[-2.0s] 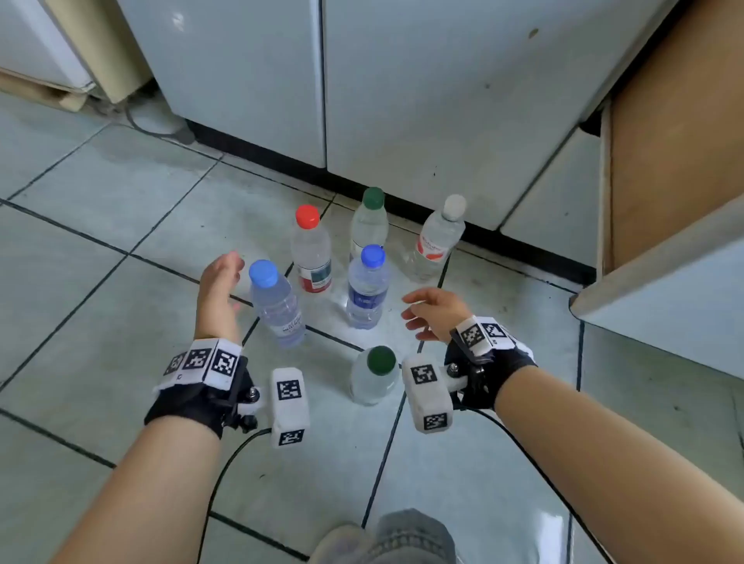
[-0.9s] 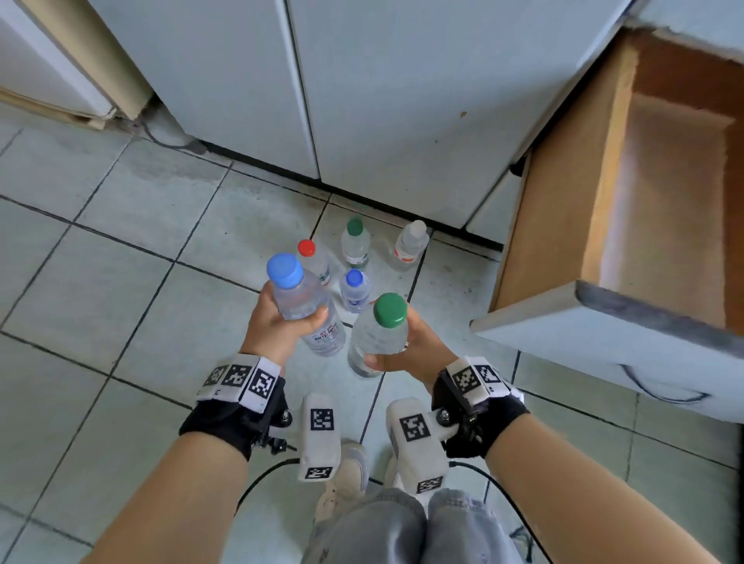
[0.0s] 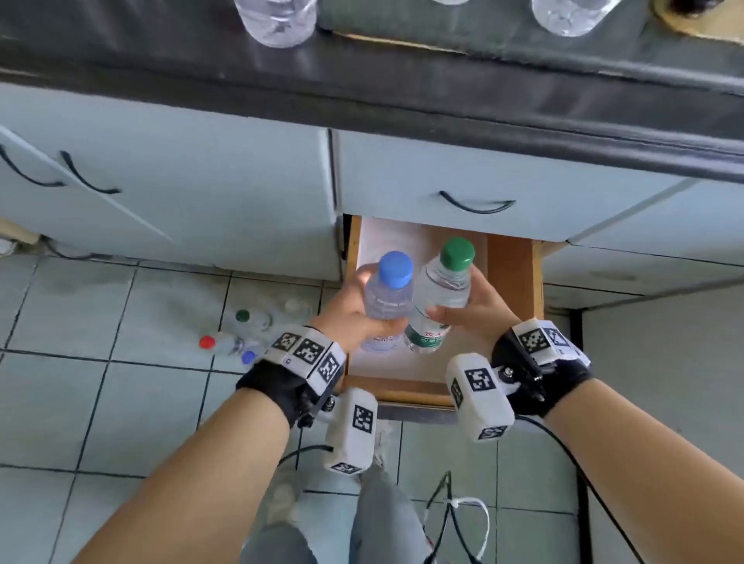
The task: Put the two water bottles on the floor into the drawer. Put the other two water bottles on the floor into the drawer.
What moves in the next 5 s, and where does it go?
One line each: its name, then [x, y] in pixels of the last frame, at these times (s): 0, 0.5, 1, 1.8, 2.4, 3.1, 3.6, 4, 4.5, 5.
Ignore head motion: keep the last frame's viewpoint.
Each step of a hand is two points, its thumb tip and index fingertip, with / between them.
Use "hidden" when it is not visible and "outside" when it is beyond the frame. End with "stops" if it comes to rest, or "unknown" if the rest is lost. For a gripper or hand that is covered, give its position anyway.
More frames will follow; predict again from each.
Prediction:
water bottle with light blue cap: [387, 302] [396, 310] [370, 299] [375, 284] stops
water bottle with green cap: [438, 297] [422, 321] [399, 319] [399, 300] stops
water bottle with red cap: [221, 343] [221, 343] [221, 343] [221, 343] [221, 343] [216, 353] [132, 393] [267, 299] [431, 306] [429, 319]
water bottle with dark blue cap and label: [252, 354] [252, 354] [252, 354] [252, 354] [252, 354] [260, 352] [234, 409] [344, 315] [475, 308] [457, 315]
left hand: [405, 330]/[401, 285] [416, 314]/[390, 283] [378, 321]/[362, 294] [231, 295]/[240, 277] [185, 357]/[178, 343] [233, 366]/[215, 349] [148, 422]/[134, 384] [294, 345]/[296, 295] [466, 305]/[431, 279] [450, 330]/[438, 327]
right hand: [424, 317]/[431, 271] [416, 311]/[435, 306] [408, 335]/[413, 306] [270, 291]/[259, 285] [276, 354]/[263, 342] [248, 376]/[256, 346] [199, 440]/[231, 402] [314, 332]/[333, 286] [452, 321]/[469, 299] [450, 340]/[459, 316]

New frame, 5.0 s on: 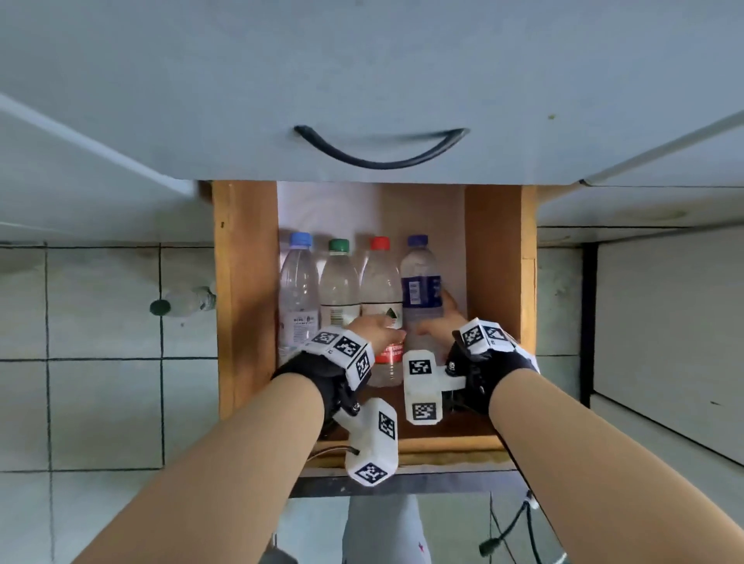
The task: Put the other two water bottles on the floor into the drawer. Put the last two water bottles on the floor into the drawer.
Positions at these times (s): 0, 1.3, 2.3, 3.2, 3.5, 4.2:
water bottle with green cap: [183, 303] [183, 303] [136, 360] outside [329, 353] [313, 315]
water bottle with white cap: [236, 282] [236, 282] [214, 337] [179, 475] [466, 341] [443, 295]
left hand: [403, 327]/[392, 315] [43, 360]/[32, 339] [143, 371]/[124, 344] outside [372, 343]/[333, 290] [348, 280]/[302, 268]
right hand: [409, 334]/[425, 292] [149, 339]/[152, 317] [193, 357]/[219, 324] [43, 554]/[211, 392] [425, 367]/[484, 293] [458, 303]/[463, 269]

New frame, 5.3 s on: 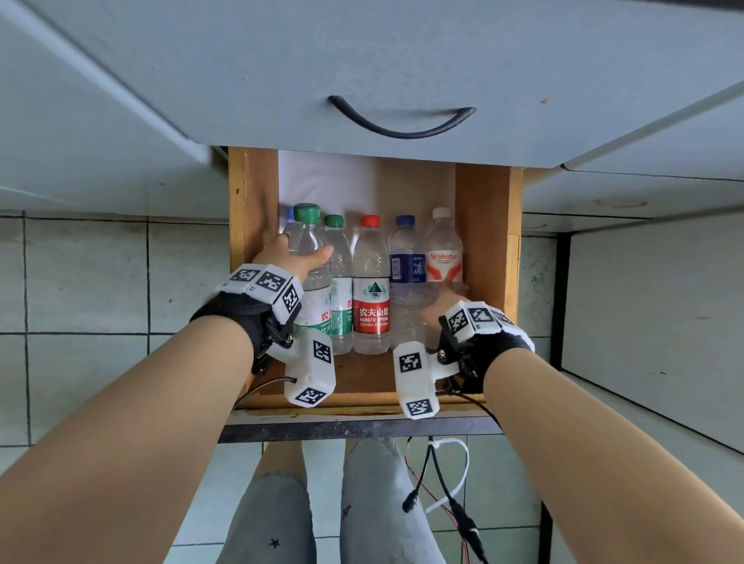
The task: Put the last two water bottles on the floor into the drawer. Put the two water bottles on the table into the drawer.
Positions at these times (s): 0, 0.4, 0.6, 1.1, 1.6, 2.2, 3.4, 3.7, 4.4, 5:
water bottle with green cap: [310, 277] [315, 274] [317, 273] [317, 266] [315, 265] [312, 293] stops
water bottle with white cap: [443, 270] [441, 270] [440, 270] [435, 233] [440, 286] [424, 276] stops
water bottle with white cap: hidden hidden hidden hidden hidden hidden hidden hidden [347, 288] [354, 274]

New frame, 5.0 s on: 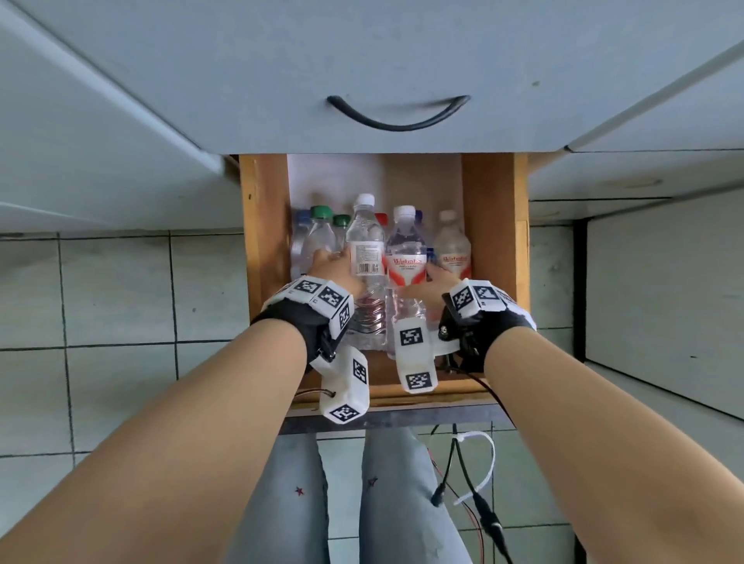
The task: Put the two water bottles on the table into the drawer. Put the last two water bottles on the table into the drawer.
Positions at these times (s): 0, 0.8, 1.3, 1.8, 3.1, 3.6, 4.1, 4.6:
water bottle with white cap: [366, 272] [370, 294] stops
water bottle with white cap: [406, 273] [407, 290] stops
water bottle with red cap: hidden hidden hidden hidden [444, 266] [452, 269] [607, 344] [607, 344]
left hand: [356, 287]/[351, 262] [308, 270]/[322, 263] unknown
right hand: [389, 287]/[401, 287] [344, 256]/[349, 237] unknown

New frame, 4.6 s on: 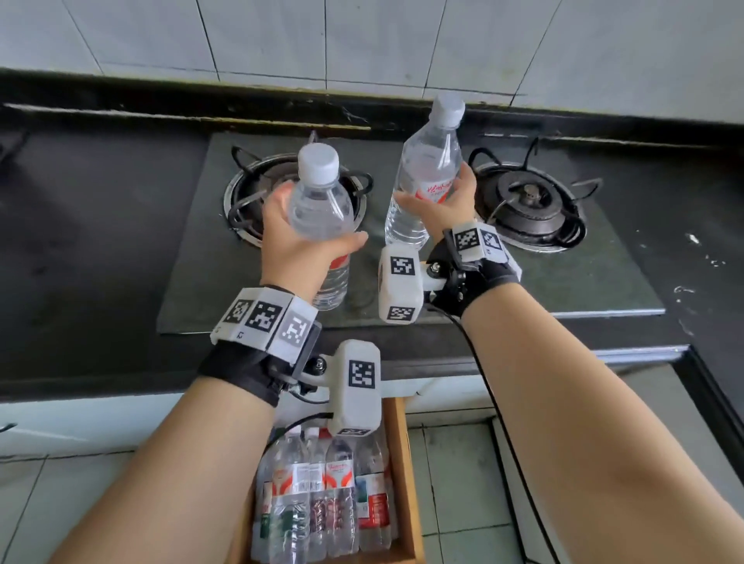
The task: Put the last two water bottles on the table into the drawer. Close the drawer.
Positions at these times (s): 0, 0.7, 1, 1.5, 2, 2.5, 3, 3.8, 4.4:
water bottle with white cap: [321, 227] [309, 276] [331, 413] [318, 477] [324, 471] [325, 485] stops
water bottle with white cap: [423, 177] [462, 232] [413, 413] [369, 478] [357, 471] [357, 473] [358, 481] stops
wooden drawer with pale blue front: [331, 486] [331, 486] [331, 486] [331, 486] [331, 486] [331, 486] [331, 486] [331, 486] [322, 439]
left hand: [363, 235]/[302, 185] [351, 282]/[317, 229] [364, 435]/[341, 369] [335, 443]/[312, 436] [329, 475]/[303, 455] [322, 502]/[316, 444] [293, 503]/[299, 489] outside [263, 527]/[275, 534]
right hand: [391, 191]/[449, 168] [450, 232]/[458, 204] [409, 422]/[405, 387] [359, 480]/[366, 469] [348, 479]/[365, 462] [348, 479]/[361, 464] [356, 506]/[362, 489] outside [367, 515]/[360, 519]

